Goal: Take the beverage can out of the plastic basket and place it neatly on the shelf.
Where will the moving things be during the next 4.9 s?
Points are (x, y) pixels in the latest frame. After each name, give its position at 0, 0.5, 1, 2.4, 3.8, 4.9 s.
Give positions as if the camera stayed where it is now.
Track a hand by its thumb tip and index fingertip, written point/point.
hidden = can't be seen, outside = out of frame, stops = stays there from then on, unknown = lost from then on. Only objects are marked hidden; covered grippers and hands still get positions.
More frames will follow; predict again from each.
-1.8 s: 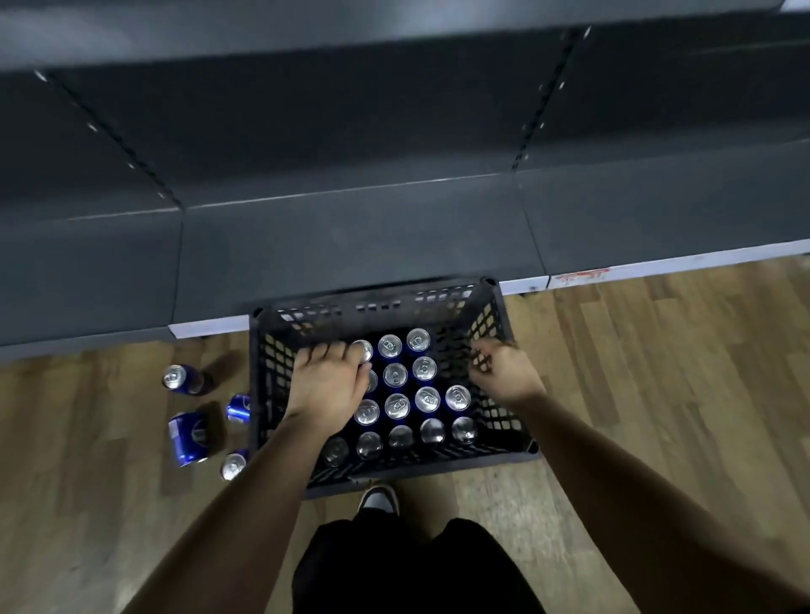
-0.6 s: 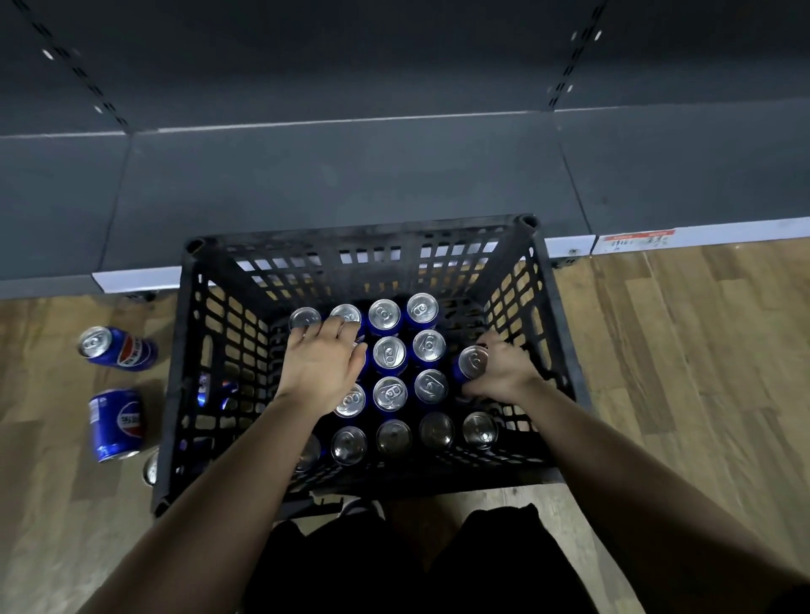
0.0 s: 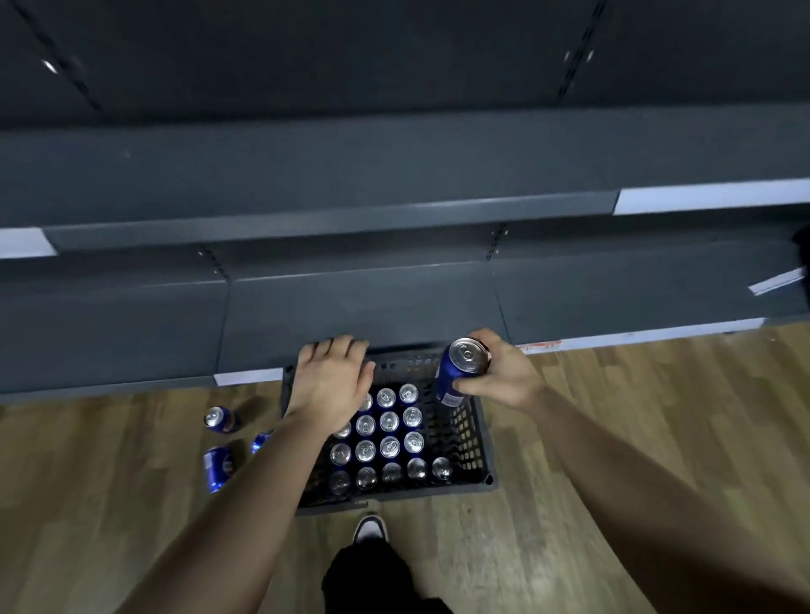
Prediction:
blue Pepsi can: (459, 371) (446, 140) outside outside outside outside
left hand: (366, 364)/(357, 356) (261, 155)/(258, 140) outside outside outside outside
right hand: (455, 389)/(461, 349) (433, 174)/(449, 111) outside outside outside outside

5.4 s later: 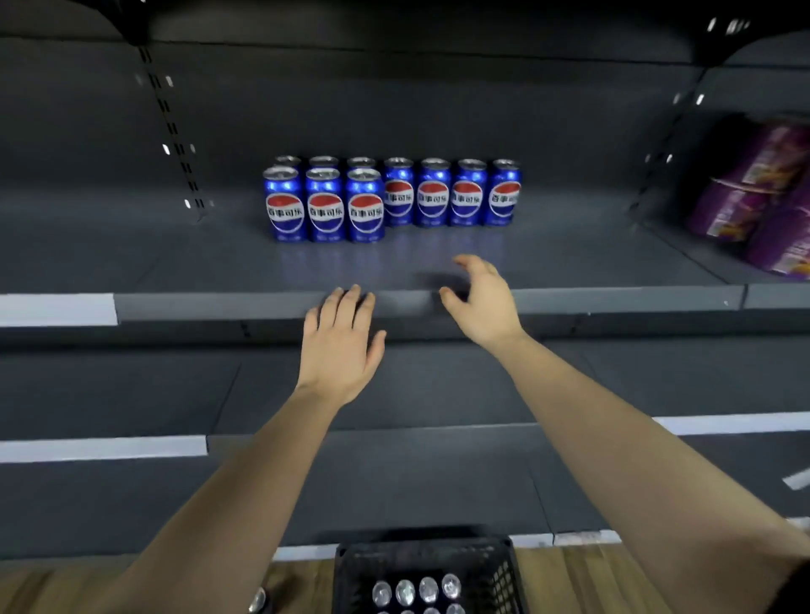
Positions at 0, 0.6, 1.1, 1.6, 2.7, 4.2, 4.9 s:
blue Pepsi can: hidden outside outside outside outside (522, 414) (429, 239)
left hand: (377, 332)/(363, 303) (445, 543)/(423, 513) (421, 609)/(407, 590) outside outside (389, 401)/(375, 373) (345, 277)/(337, 250)
right hand: (445, 290)/(457, 260) (521, 520)/(521, 480) outside/(490, 594) outside outside (510, 405)/(512, 353) (426, 243)/(451, 204)

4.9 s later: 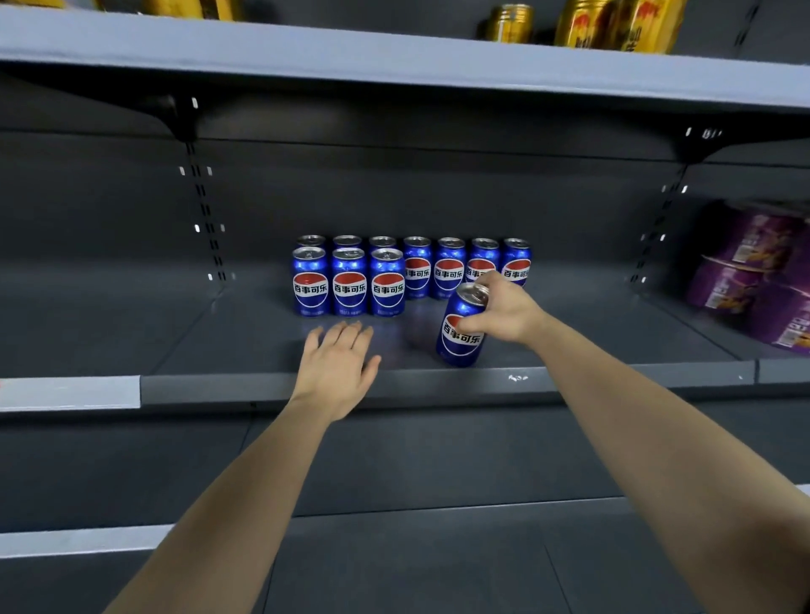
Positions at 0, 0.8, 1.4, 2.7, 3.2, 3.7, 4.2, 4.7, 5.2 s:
blue Pepsi can: (463, 324) (434, 291) (424, 282) stops
left hand: (374, 355)/(365, 327) (370, 338)/(361, 316) (367, 339)/(362, 319) (470, 512)/(444, 477) outside outside outside outside outside
right hand: (455, 324)/(474, 284) (431, 297)/(449, 264) (420, 285)/(443, 255) (581, 495)/(573, 452) outside outside outside outside outside

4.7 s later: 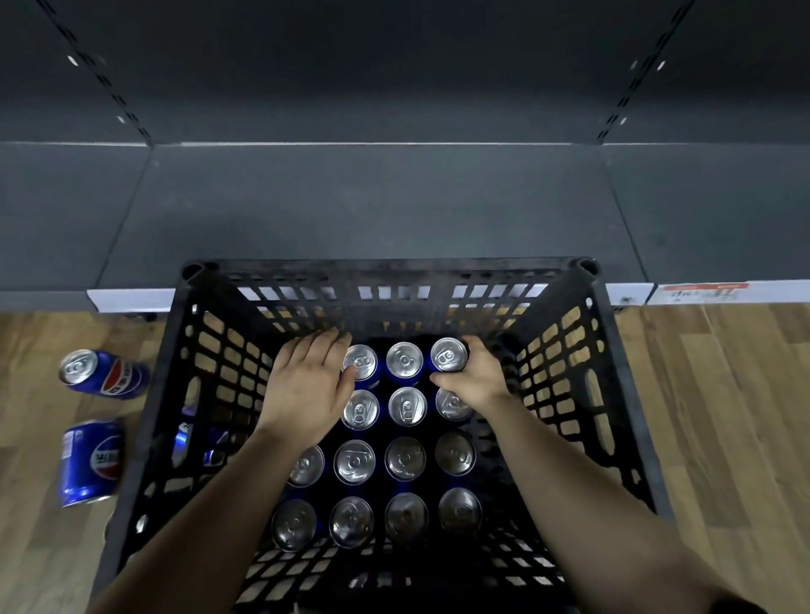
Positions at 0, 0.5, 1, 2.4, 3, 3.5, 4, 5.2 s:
blue Pepsi can: (447, 358) (480, 330) hidden hidden hidden hidden hidden hidden
left hand: (350, 369)/(337, 349) (354, 353)/(340, 330) unknown
right hand: (432, 380)/(456, 343) (454, 358)/(476, 321) unknown

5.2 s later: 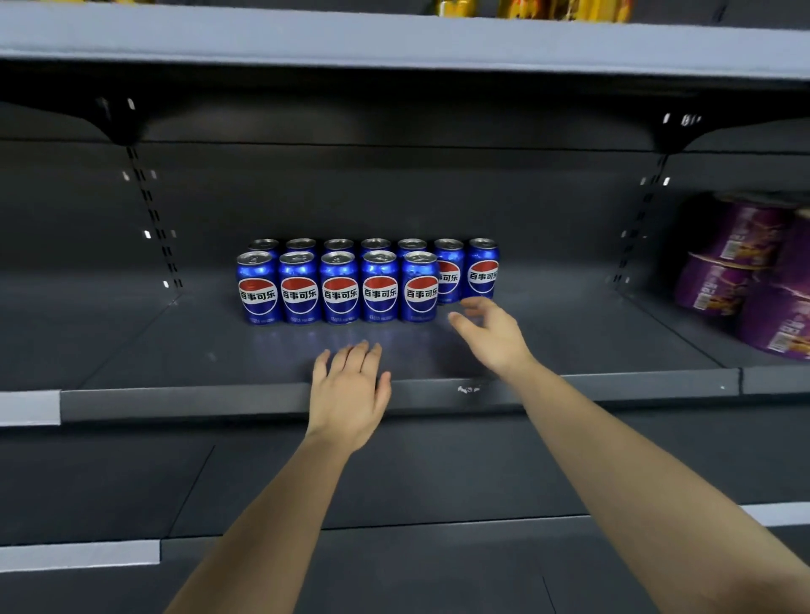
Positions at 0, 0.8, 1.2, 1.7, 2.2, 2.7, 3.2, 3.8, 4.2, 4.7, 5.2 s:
blue Pepsi can: hidden outside outside outside outside outside outside outside outside (555, 482) (519, 349)
left hand: (383, 373)/(371, 353) (448, 540)/(430, 492) outside outside outside outside outside outside (445, 606)/(433, 564) (440, 455)/(437, 413) (421, 378)/(415, 342)
right hand: (451, 315)/(462, 302) (541, 524)/(537, 490) outside outside outside outside outside outside outside/(515, 588) (544, 484)/(532, 427) (511, 350)/(516, 320)

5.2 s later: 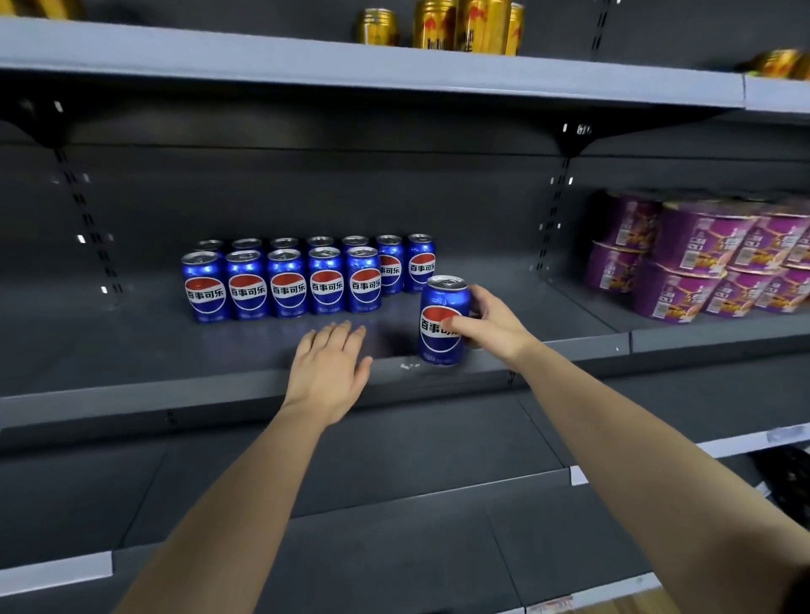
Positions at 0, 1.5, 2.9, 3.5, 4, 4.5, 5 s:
blue Pepsi can: (443, 320) (403, 282) (398, 277) (398, 277) hidden hidden hidden
left hand: (365, 356)/(359, 325) (362, 340)/(351, 329) (354, 338)/(345, 329) (391, 431)/(377, 405) (402, 609)/(385, 584) outside outside
right hand: (439, 324)/(444, 299) (400, 292)/(418, 266) (420, 308)/(427, 286) (463, 381)/(459, 361) (493, 583)/(482, 552) outside outside

